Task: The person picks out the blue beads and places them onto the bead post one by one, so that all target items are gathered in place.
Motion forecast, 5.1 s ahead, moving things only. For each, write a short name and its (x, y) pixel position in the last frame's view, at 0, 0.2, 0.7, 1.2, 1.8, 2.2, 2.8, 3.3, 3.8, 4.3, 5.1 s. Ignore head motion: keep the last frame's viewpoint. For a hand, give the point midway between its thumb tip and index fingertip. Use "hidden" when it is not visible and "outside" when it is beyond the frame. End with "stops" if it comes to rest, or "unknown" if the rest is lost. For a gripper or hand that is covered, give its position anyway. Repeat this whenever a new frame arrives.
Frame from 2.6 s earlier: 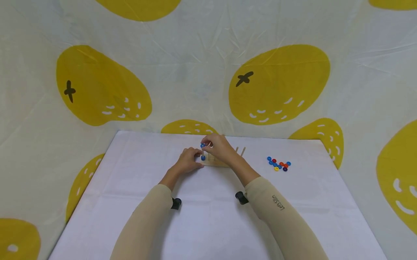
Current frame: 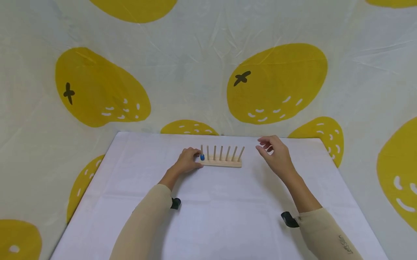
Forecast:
blue bead: (287, 162) (287, 162) (287, 162) (287, 162) (287, 162) (287, 162) (289, 162) (291, 160) (285, 154) (270, 147) (242, 139)
right hand: (263, 145) (277, 146) (295, 154) (294, 161) (293, 163) (293, 163) (293, 163) (294, 161) (288, 155) (275, 149) (245, 141)

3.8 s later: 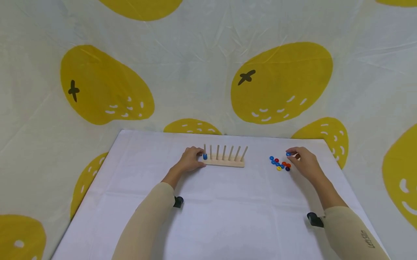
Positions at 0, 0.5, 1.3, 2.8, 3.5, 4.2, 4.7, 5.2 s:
blue bead: (289, 154) (274, 147) (245, 139) (205, 144) (205, 144) (205, 145) (205, 154) (205, 154)
right hand: (292, 156) (278, 149) (248, 140) (207, 145) (208, 146) (208, 146) (208, 145) (212, 143)

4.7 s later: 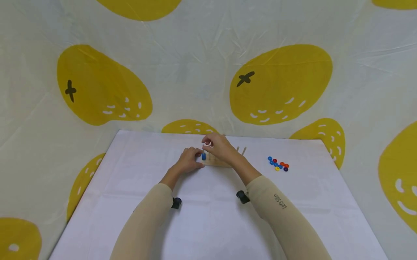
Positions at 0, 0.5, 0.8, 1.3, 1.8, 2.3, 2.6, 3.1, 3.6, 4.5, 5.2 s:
right hand: (206, 146) (211, 144) (221, 142) (250, 140) (278, 146) (286, 163) (286, 168) (286, 168) (285, 169) (285, 169) (288, 163)

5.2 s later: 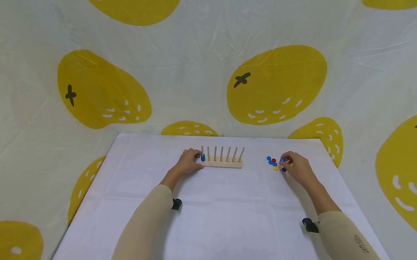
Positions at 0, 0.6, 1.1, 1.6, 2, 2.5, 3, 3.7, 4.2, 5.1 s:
blue bead: (282, 160) (270, 151) (251, 144) (228, 141) (215, 143) (206, 144) (202, 145) (202, 146) (202, 146) (203, 154)
right hand: (286, 162) (274, 153) (255, 145) (231, 143) (218, 144) (209, 145) (206, 146) (205, 147) (205, 147) (210, 146)

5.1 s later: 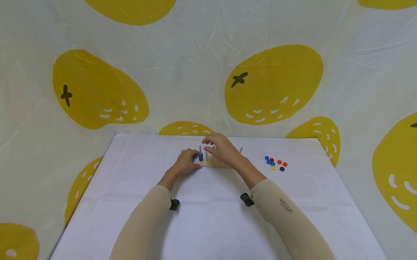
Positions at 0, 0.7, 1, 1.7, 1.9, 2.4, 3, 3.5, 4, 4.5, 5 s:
blue bead: (272, 163) (272, 163) (272, 163) (272, 163) (272, 163) (273, 164) (273, 164) (273, 163) (274, 161) (268, 155) (258, 149)
right hand: (208, 146) (226, 147) (245, 148) (273, 159) (276, 162) (277, 165) (277, 165) (277, 165) (279, 163) (273, 156) (262, 150)

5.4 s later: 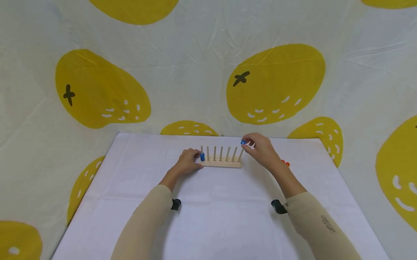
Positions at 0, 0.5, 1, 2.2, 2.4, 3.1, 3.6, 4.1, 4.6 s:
blue bead: (243, 142) (222, 142) (210, 143) (201, 145) (201, 145) (202, 152) stops
right hand: (247, 144) (225, 143) (213, 144) (205, 147) (205, 147) (205, 147) (206, 145) (217, 143) (245, 141)

